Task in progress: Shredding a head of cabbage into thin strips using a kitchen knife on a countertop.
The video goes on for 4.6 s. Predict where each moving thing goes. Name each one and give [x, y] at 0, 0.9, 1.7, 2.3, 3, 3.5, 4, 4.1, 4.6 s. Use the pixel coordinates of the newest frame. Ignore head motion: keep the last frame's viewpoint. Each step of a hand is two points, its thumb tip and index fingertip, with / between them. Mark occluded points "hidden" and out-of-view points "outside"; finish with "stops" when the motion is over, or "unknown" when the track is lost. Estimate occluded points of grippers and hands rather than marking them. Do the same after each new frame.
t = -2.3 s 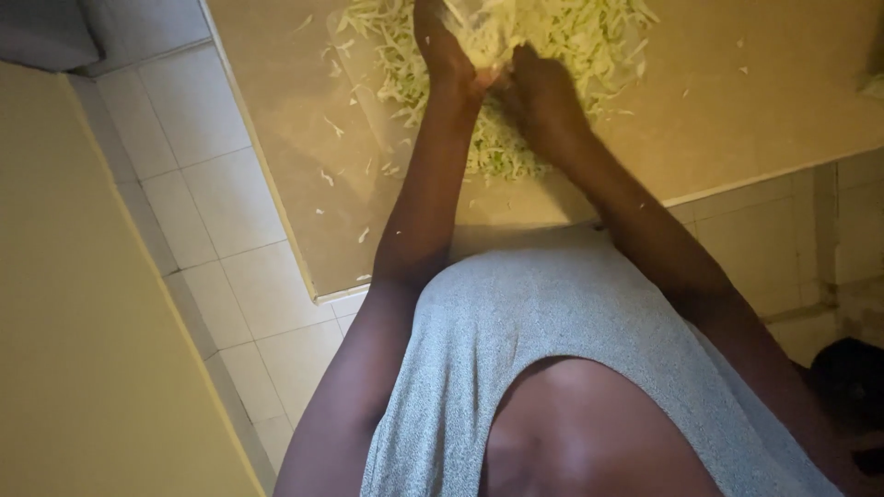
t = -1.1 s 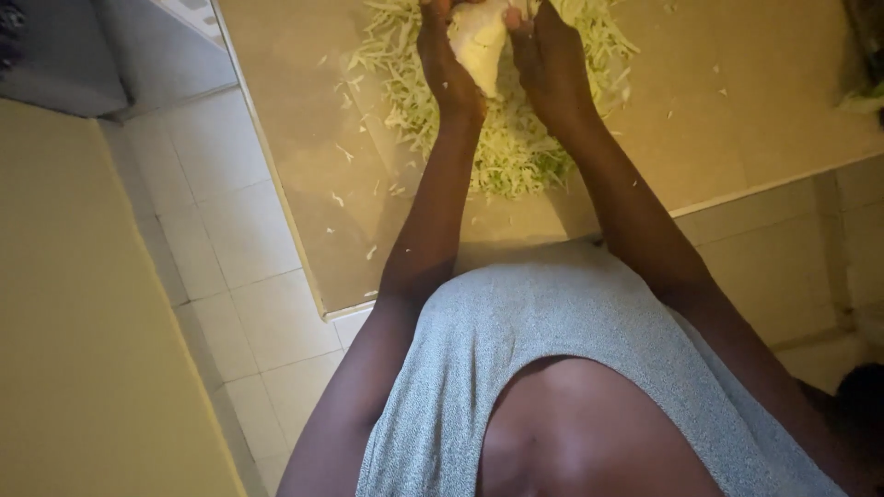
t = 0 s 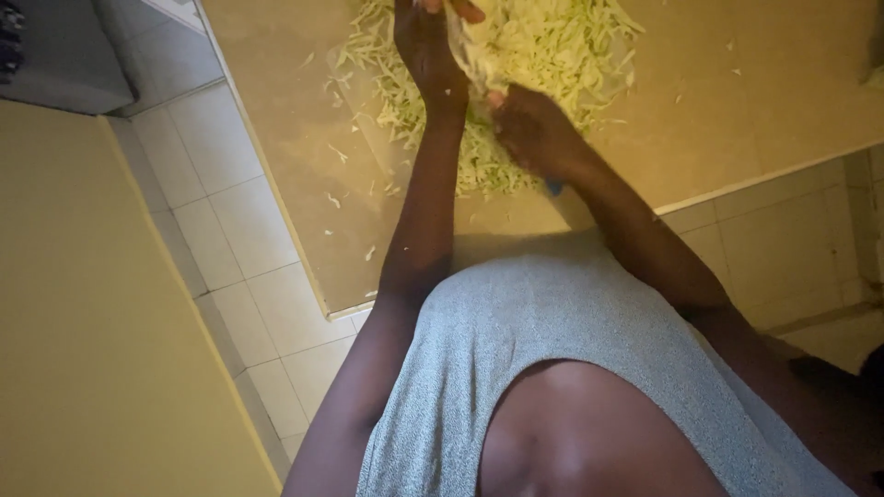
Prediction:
pale cabbage wedge: [483, 41] [490, 42] [481, 38] [473, 43] [454, 41] [472, 28] [460, 37] stops
blue-handled kitchen knife: [479, 72] [467, 61] outside [452, 59] outside [454, 55] [483, 69] [513, 33] [497, 6]
left hand: [425, 5]/[463, 14] outside/[468, 24] outside outside outside outside [378, 0]/outside [373, 11]/outside [379, 9]/[453, 4]
right hand: [495, 92]/[502, 122] [481, 103]/[493, 109] [496, 31]/[531, 10] [467, 100]/[486, 126] [478, 25]/[495, 53] [470, 104]/[485, 97] [509, 105]/[519, 112] [510, 72]/[521, 93] [484, 30]/[505, 55]

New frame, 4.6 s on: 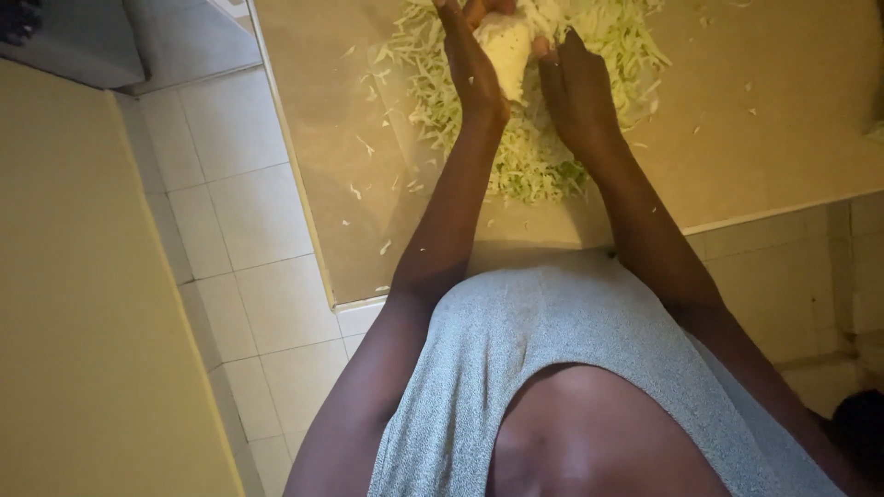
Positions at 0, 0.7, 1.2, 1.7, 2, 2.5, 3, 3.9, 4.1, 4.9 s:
pale cabbage wedge: [506, 52] [521, 50] [520, 57] [529, 39] [494, 19] [530, 43] [532, 74] [557, 76] [554, 74] [545, 65]
blue-handled kitchen knife: [550, 25] [544, 61] [514, 34] [518, 80] [562, 53] [574, 78] [573, 61] [556, 95] [541, 98] [540, 64]
left hand: [440, 16]/[506, 19] [470, 21]/[521, 2] [471, 0]/outside outside outside outside [506, 21]/[533, 26] [520, 81]/[530, 19] unknown
right hand: [538, 44]/[549, 71] [545, 80]/[551, 119] [522, 107]/[527, 103] [535, 99]/[526, 132] [551, 121]/[574, 92] [570, 118]/[581, 88] [581, 126]/[586, 115] [544, 120]/[564, 144] [541, 115]/[561, 150] [540, 96]/[533, 117]

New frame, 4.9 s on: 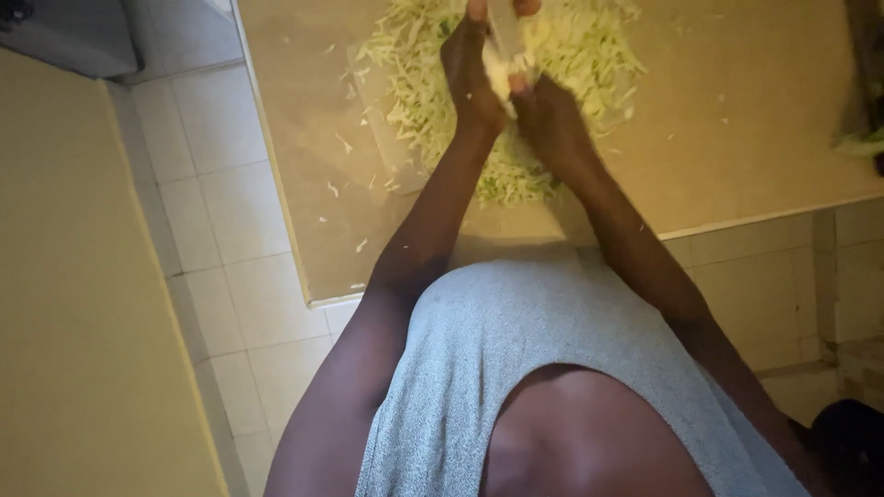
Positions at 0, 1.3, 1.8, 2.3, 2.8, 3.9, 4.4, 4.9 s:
pale cabbage wedge: [514, 48] [508, 66] [510, 54] [490, 52] [510, 67] [505, 60] [496, 78] [498, 76]
blue-handled kitchen knife: [512, 48] [552, 23] [489, 79] [533, 46] [558, 7] [570, 33] [487, 81] [571, 30]
left hand: [469, 18]/[499, 41] [462, 15]/outside outside/[503, 31] [474, 2]/[492, 11] [482, 5]/outside [450, 27]/[484, 10] [445, 24]/[471, 34] unknown
right hand: [511, 80]/[508, 104] [533, 48]/[539, 78] [500, 104]/[507, 134] [531, 78]/[553, 96] [545, 40]/[547, 53] [548, 42]/[555, 90] [491, 121]/[500, 145] [549, 35]/[549, 89]

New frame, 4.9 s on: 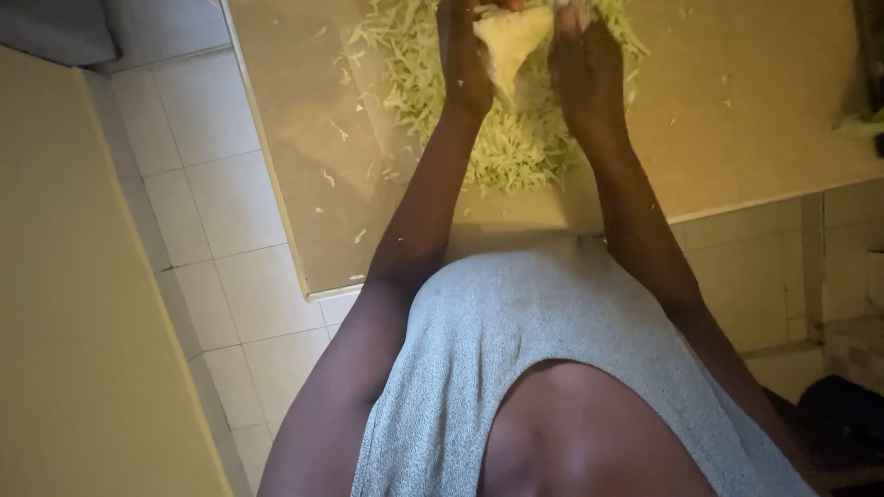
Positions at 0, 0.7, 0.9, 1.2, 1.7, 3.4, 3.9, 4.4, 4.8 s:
pale cabbage wedge: [501, 59] [508, 53] [497, 59] [487, 53] hidden hidden [509, 40] [496, 41] [486, 42]
blue-handled kitchen knife: [576, 11] [494, 74] [515, 45] [553, 19] [491, 63] [489, 82] [496, 61] [541, 28] [538, 26]
right hand: [554, 17]/[552, 74] [497, 89]/[510, 138] [521, 85]/[528, 127] [537, 36]/[537, 30] [492, 95]/[511, 125] [485, 103]/[524, 132] [496, 79]/[518, 129] [538, 52]/[560, 52] [515, 36]/[529, 43]

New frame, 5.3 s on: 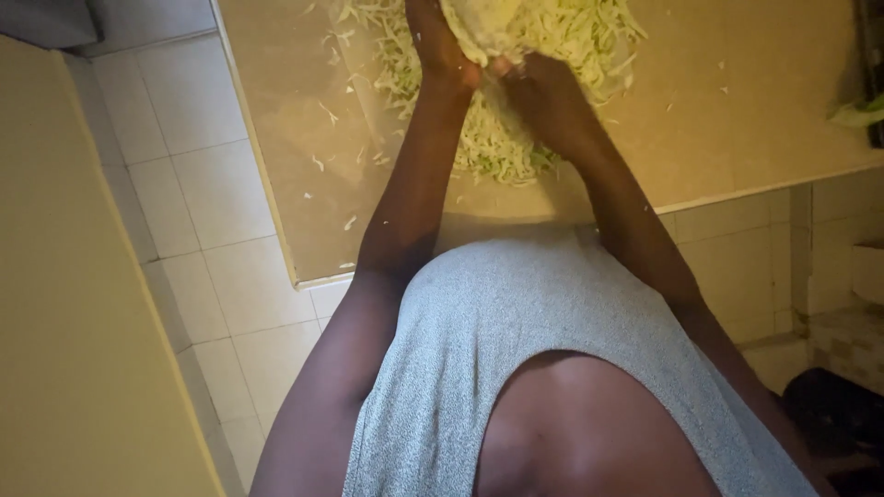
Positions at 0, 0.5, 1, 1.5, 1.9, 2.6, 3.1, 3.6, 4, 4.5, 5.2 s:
pale cabbage wedge: [483, 22] [478, 9] [488, 2] [479, 8] [492, 5] [526, 19] [488, 8] [488, 5] outside outside outside
blue-handled kitchen knife: [497, 39] outside [475, 34] outside outside [494, 31] outside outside [485, 17] outside outside
left hand: outside outside outside outside outside outside/[504, 5] outside outside outside outside outside
right hand: [499, 51]/[524, 96] [509, 8]/[501, 13] [482, 70]/[486, 86] [488, 24]/[500, 23] outside [509, 68]/[499, 110] outside/[559, 49] [501, 15]/[521, 16] [488, 61]/[497, 96] [538, 28]/outside [580, 42]/outside

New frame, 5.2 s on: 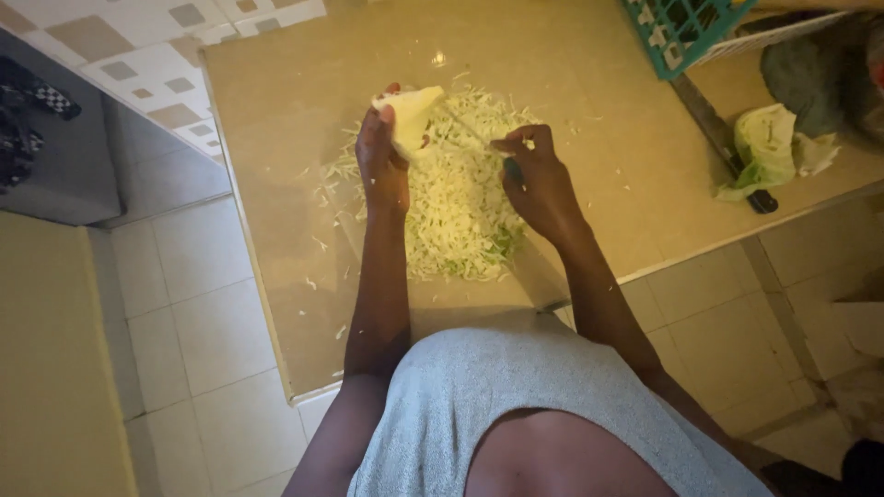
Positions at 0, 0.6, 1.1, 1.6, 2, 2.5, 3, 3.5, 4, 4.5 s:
pale cabbage wedge: [409, 117] [434, 151] [442, 153] [429, 152] [414, 148] [450, 164] [444, 173] [461, 159] [445, 151] [403, 144]
blue-handled kitchen knife: [483, 142] [479, 136] [479, 120] [426, 151] [458, 154] [496, 146] [484, 150] [478, 134] [427, 163] [450, 162]
left hand: [386, 110]/[391, 90] [410, 138]/[418, 129] [419, 131]/[446, 127] [394, 128]/[424, 127] [386, 133]/[407, 111] [436, 141]/[457, 130] [419, 137]/[459, 153] [429, 118]/[462, 137] [420, 150]/[419, 140] [356, 136]/[398, 120]
right hand: [502, 173]/[493, 145] [478, 150]/[483, 159] [462, 133]/[484, 140] [439, 166]/[452, 175] [440, 183]/[460, 166] [478, 168]/[492, 154] [448, 201]/[470, 154] [452, 198]/[469, 151] [450, 199]/[455, 192] [470, 168]/[469, 212]

